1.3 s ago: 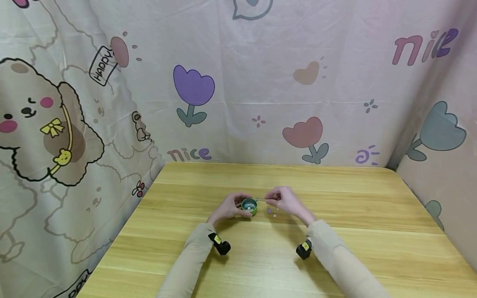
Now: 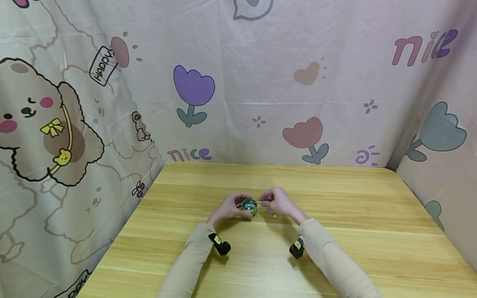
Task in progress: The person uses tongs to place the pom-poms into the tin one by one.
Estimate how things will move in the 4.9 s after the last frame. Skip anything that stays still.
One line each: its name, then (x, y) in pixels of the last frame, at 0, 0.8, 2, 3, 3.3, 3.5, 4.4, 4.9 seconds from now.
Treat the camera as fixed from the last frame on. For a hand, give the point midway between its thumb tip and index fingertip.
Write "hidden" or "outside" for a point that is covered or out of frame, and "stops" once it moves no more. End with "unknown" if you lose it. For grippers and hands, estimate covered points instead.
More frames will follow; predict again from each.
thin wooden stick tongs: (262, 202) (262, 202) (275, 203) (290, 204) stops
right hand: (256, 204) (258, 205) (273, 207) (288, 208) stops

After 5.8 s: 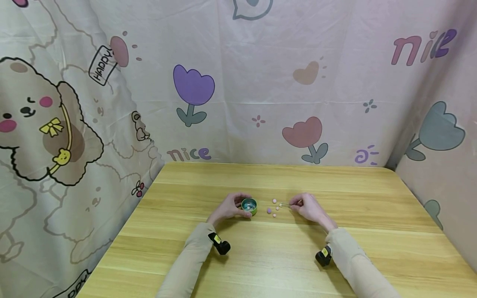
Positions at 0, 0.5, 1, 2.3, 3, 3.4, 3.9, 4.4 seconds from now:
thin wooden stick tongs: (288, 204) (289, 204) (289, 203) (278, 201) (268, 201) (264, 202) stops
small cream pom-pom: (280, 204) (280, 205) (280, 203) (270, 200) (259, 200) (255, 202) stops
right hand: (287, 209) (288, 208) (287, 207) (276, 205) (265, 204) (260, 204) stops

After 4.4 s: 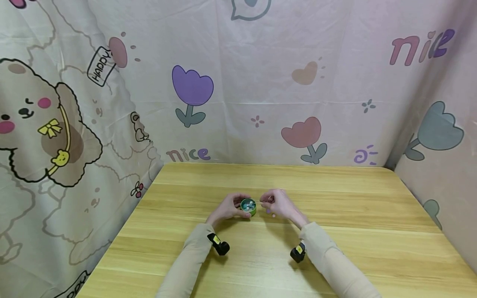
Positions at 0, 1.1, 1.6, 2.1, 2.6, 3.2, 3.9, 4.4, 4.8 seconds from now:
thin wooden stick tongs: (261, 202) (270, 202) (286, 205) (286, 209) (282, 213) (282, 213) (282, 213) (281, 211) (279, 208)
right hand: (256, 206) (268, 206) (285, 209) (284, 215) (280, 217) (280, 218) (280, 217) (279, 216) (277, 213)

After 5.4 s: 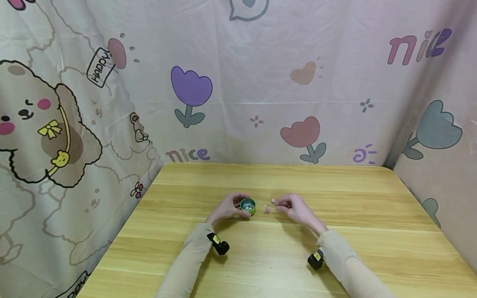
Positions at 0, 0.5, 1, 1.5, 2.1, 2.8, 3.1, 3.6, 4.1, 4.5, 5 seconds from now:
thin wooden stick tongs: (275, 206) (271, 204) (266, 203) (262, 202) (261, 202) (269, 202) (274, 202) (283, 202) (286, 204) (287, 206) (284, 207)
small pale pink pom-pom: (266, 207) (262, 204) (257, 203) (253, 201) (252, 204) hidden hidden hidden hidden hidden hidden
right hand: (272, 210) (269, 208) (263, 207) (259, 206) (257, 205) (266, 205) (273, 206) (282, 206) (285, 208) (285, 209) (283, 211)

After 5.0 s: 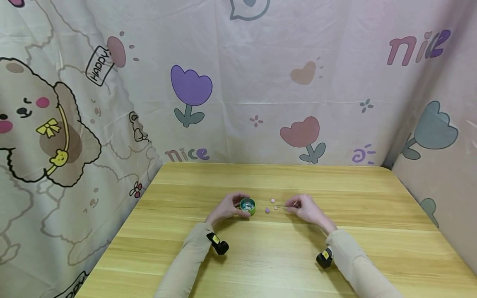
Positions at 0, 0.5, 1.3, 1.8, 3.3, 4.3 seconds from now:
thin wooden stick tongs: (284, 207) (284, 207) (284, 208) (284, 208) (278, 205) (267, 202)
small off-white pom-pom: (276, 208) (276, 208) (275, 208) (275, 208) (269, 204) (258, 202)
right hand: (283, 210) (282, 212) (282, 212) (282, 211) (276, 208) (265, 205)

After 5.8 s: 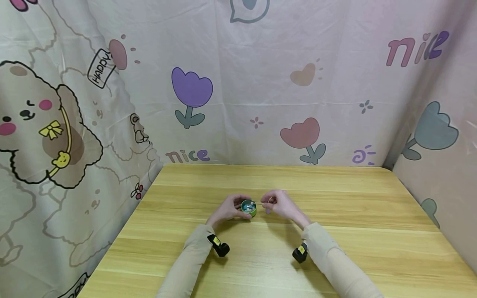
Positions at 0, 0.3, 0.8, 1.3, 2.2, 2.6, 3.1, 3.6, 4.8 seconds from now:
thin wooden stick tongs: (261, 203) (262, 204) (273, 200) (282, 200) (280, 201) (280, 201) (281, 201) (280, 201) (275, 200)
right hand: (258, 206) (258, 207) (272, 204) (280, 204) (279, 204) (278, 205) (278, 205) (278, 205) (273, 203)

